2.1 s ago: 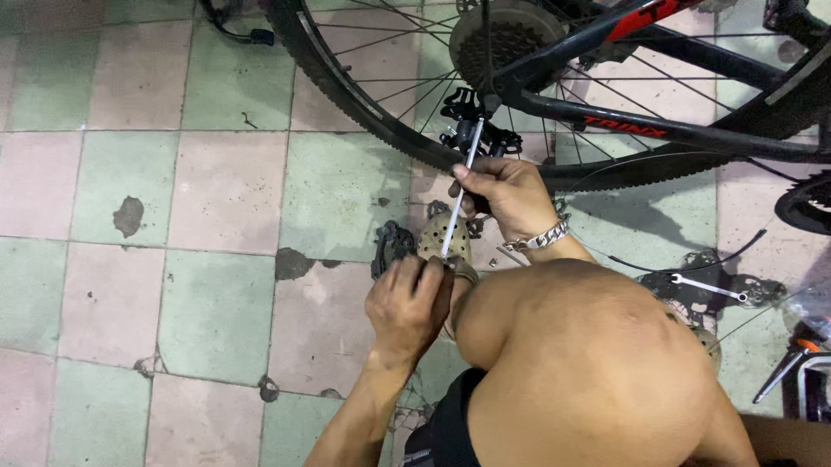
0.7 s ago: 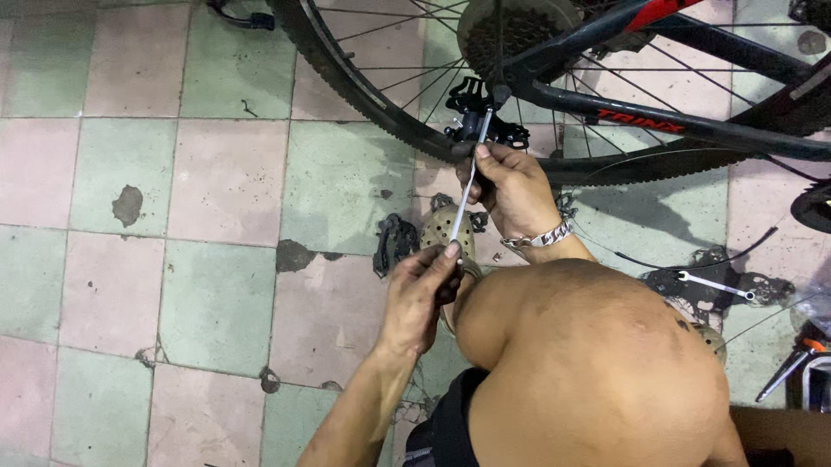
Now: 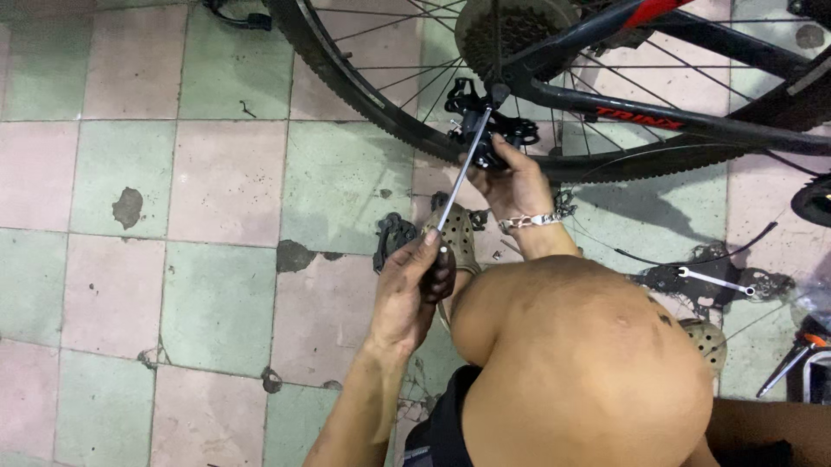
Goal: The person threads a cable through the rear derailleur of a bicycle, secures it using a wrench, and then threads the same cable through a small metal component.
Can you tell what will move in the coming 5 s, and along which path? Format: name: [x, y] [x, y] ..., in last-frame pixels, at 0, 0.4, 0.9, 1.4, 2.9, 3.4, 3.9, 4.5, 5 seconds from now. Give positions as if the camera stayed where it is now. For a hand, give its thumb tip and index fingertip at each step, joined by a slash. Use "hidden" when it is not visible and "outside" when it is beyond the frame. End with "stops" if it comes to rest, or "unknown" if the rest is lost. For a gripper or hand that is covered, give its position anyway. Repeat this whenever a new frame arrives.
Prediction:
long silver L-shaped hex key: [464, 173] [455, 173] [460, 176] [455, 182] [460, 182] [465, 184] [456, 181] [466, 179] [454, 190]
shiny black rear derailleur: [488, 130] [502, 137] [522, 133] [498, 135] [510, 135] [511, 136] [507, 135] stops
left hand: [432, 235]/[440, 265] [417, 234]/[425, 264] [448, 246]/[450, 259] [434, 250]/[449, 255] [440, 260]/[444, 231] [457, 264]/[447, 242] [428, 250]/[449, 255] [429, 256]/[440, 238] [453, 253]/[478, 258]
right hand: [501, 131]/[482, 139] [535, 135]/[511, 139] [519, 143]/[529, 146] [505, 147]/[493, 151] [513, 146]/[513, 152] [514, 147]/[516, 147] [514, 146]/[509, 153] stops

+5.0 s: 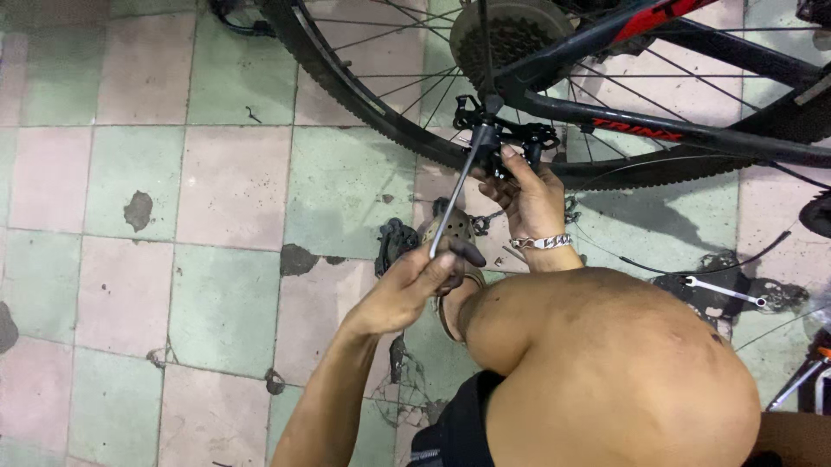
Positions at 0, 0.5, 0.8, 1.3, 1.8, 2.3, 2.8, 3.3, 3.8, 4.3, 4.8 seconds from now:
long silver L-shaped hex key: [456, 192] [451, 179] [450, 175] [467, 183] [468, 195] [466, 194] [477, 193] [469, 185] [455, 207] [441, 230] [426, 253]
shiny black rear derailleur: [504, 141] [509, 139] [503, 141] [501, 140] [501, 141] [505, 143] [507, 146] [508, 143] [488, 147] [530, 170] [530, 170]
short dark extension tube: hidden hidden hidden hidden hidden hidden hidden hidden hidden [482, 295] [432, 250]
left hand: [455, 255]/[479, 260] [403, 236]/[431, 238] [406, 231]/[436, 231] [448, 248]/[467, 251] [480, 273]/[483, 243] [458, 269]/[480, 236] [467, 277]/[454, 239] [433, 248]/[435, 245] [473, 258]/[461, 235] [440, 270]/[436, 258] [438, 271]/[415, 279]
right hand: [510, 150]/[506, 152] [513, 149]/[509, 151] [511, 151]/[497, 155] [508, 153]/[494, 157] [508, 154]/[494, 156] [508, 156]/[499, 158] [506, 155]/[499, 159] [508, 156]/[504, 160] [502, 174]/[498, 176] [477, 320]/[496, 314] [446, 274]/[432, 253]

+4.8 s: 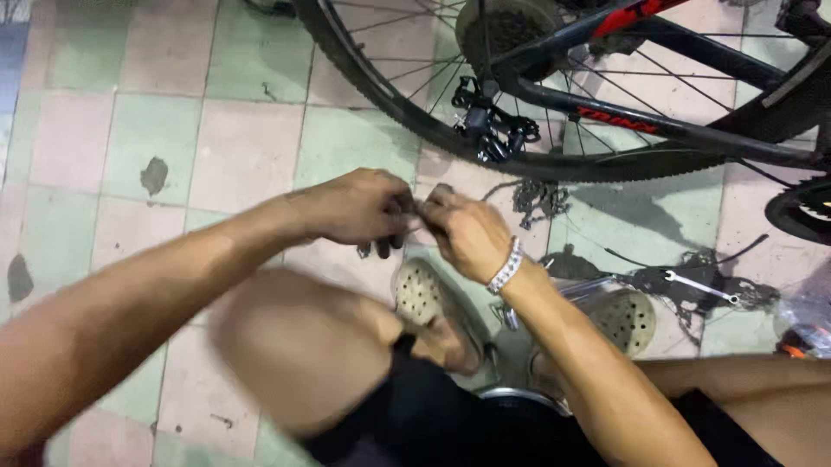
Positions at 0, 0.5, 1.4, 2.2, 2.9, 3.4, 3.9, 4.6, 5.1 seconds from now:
long silver L-shaped hex key: [418, 211] [474, 200] [476, 197] [479, 193] [485, 196] [507, 213] [537, 177] [542, 172] [539, 164]
shiny black rear derailleur: [491, 127] [491, 127] [491, 127] [491, 127] [491, 127] [491, 127] [502, 150] [496, 153] [493, 153]
short dark extension tube: [423, 210] [453, 255] [465, 257] [471, 256] [476, 255] [581, 206] [598, 194] [597, 176] [586, 165]
left hand: [427, 226]/[407, 234] [442, 258]/[459, 254] [434, 244]/[470, 261] [475, 264]/[477, 251] [490, 280]/[479, 265] [445, 227]/[454, 204] [477, 148]/[482, 154] stops
right hand: [435, 233]/[423, 214] [499, 177]/[484, 177] [488, 157]/[482, 162] [480, 170]/[471, 172] [477, 185]/[474, 192] [549, 207]/[548, 204] [574, 185]/[579, 177] [584, 178]/[603, 172] [587, 170]/[605, 171]

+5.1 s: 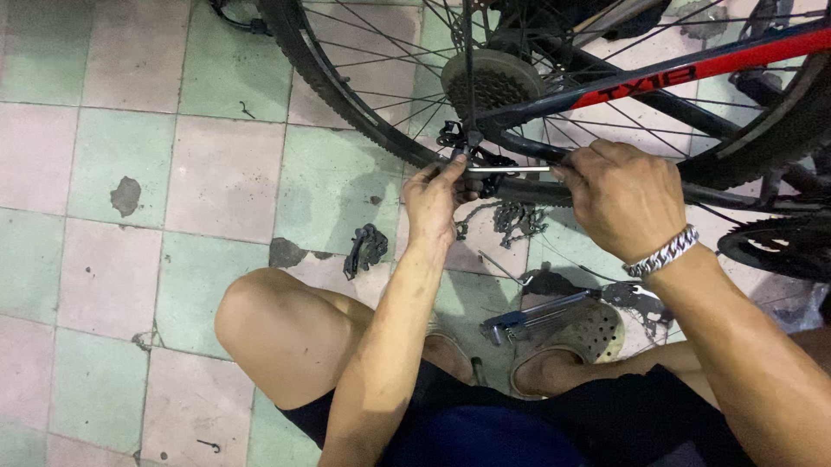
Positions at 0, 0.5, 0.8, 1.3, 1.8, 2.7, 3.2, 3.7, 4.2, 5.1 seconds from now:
long silver L-shaped hex key: [517, 169] [514, 169] [518, 177] [518, 175] [508, 181] [487, 148] [487, 144] [489, 156] [490, 168] [500, 186]
shiny black rear derailleur: [473, 160] [474, 158] [477, 159] [477, 160] [480, 152] [480, 160] [476, 157] [478, 192] [473, 168] [478, 151]
short dark extension tube: [561, 170] [555, 171] [559, 184] [559, 178] [538, 195] hidden hidden hidden hidden [526, 194]
left hand: [460, 157]/[463, 165] [459, 156]/[463, 160] [460, 157]/[461, 162] [460, 156]/[463, 163] [466, 154]/[459, 158] [451, 160]/[460, 159] [450, 156]/[457, 155] [449, 168]/[442, 172] [448, 165]/[456, 165] [454, 156]/[451, 155]
right hand: [561, 175]/[578, 175] [560, 174]/[577, 172] [554, 186]/[576, 185] [556, 183]/[579, 192] [534, 199]/[537, 193] [510, 137]/[523, 134] [508, 132]/[524, 124] [415, 127]/[422, 119] [521, 165]/[525, 151] [540, 208]/[547, 200]

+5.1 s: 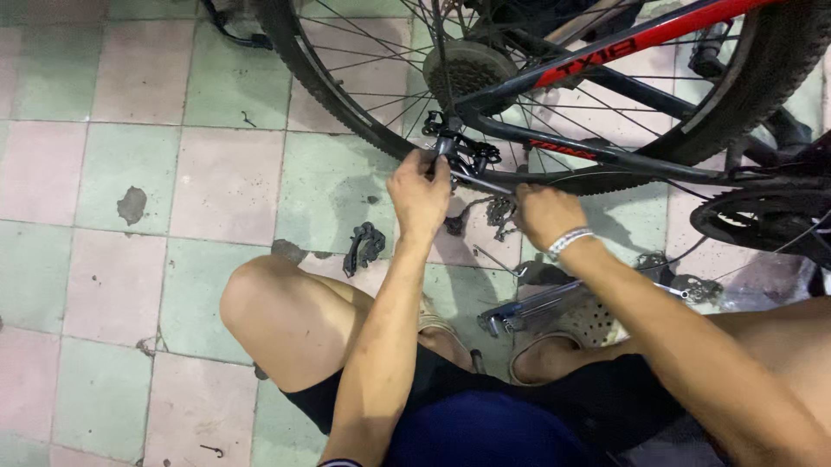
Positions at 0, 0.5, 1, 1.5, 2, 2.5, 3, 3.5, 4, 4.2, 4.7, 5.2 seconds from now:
long silver L-shaped hex key: [484, 185] [492, 144] [485, 150] [471, 146] [474, 154] [477, 162] [480, 169] [489, 178] [490, 181] [478, 181] [452, 255] [462, 277]
short dark extension tube: [509, 195] hidden hidden hidden hidden hidden hidden [512, 184] [510, 189] [508, 186] [481, 247] hidden
left hand: [441, 156]/[438, 156] [444, 156]/[450, 156] [440, 156]/[445, 154] [435, 161]/[441, 158] [434, 166]/[440, 165] [436, 171]/[441, 172] [442, 158]/[445, 161] [442, 157]/[444, 162] [443, 158]/[442, 158] [446, 154]/[446, 160] [424, 118]/[424, 102] [421, 134]/[426, 124]
right hand: [522, 207]/[528, 200] [518, 140]/[528, 129] [512, 146]/[515, 141] [497, 140]/[497, 126] [440, 137]/[450, 135] [448, 158]/[468, 162] [502, 173]/[520, 175] [507, 183]/[529, 190] [509, 185]/[529, 194] [508, 189]/[529, 196] [473, 266]/[477, 265] [476, 289]/[479, 280]

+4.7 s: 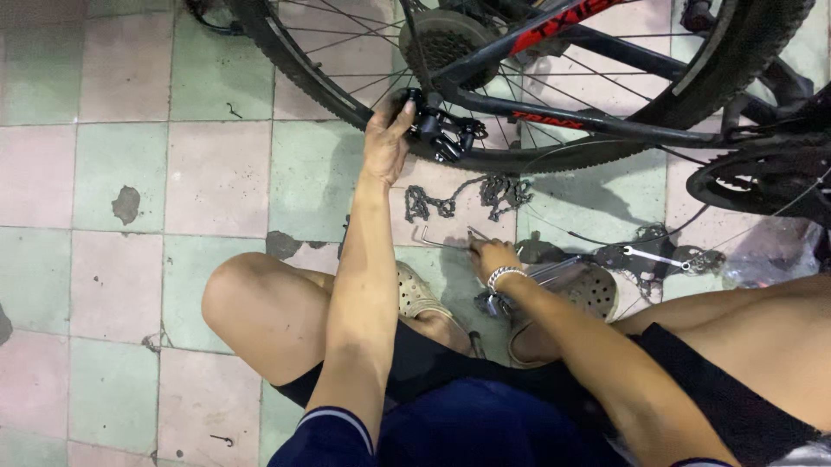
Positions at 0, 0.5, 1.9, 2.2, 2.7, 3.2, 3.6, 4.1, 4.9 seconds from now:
long silver L-shaped hex key: [448, 245] [459, 267] stops
shiny black rear derailleur: [440, 130] [453, 141] [456, 135] [451, 134] [443, 139] [444, 140] [448, 140] stops
left hand: [411, 108]/[412, 92] [412, 125]/[417, 115] [384, 118]/[394, 116] [422, 110]/[421, 97] [400, 124]/[401, 122] [412, 127]/[408, 135] [413, 128]/[410, 134] [409, 120]/[407, 127] [405, 124]/[402, 129]
right hand: [470, 256]/[475, 255] [474, 279]/[477, 270] [464, 164]/[476, 139] [463, 161]/[467, 151] [458, 161]/[468, 144] [458, 157]/[480, 127] [459, 158]/[482, 130] stops

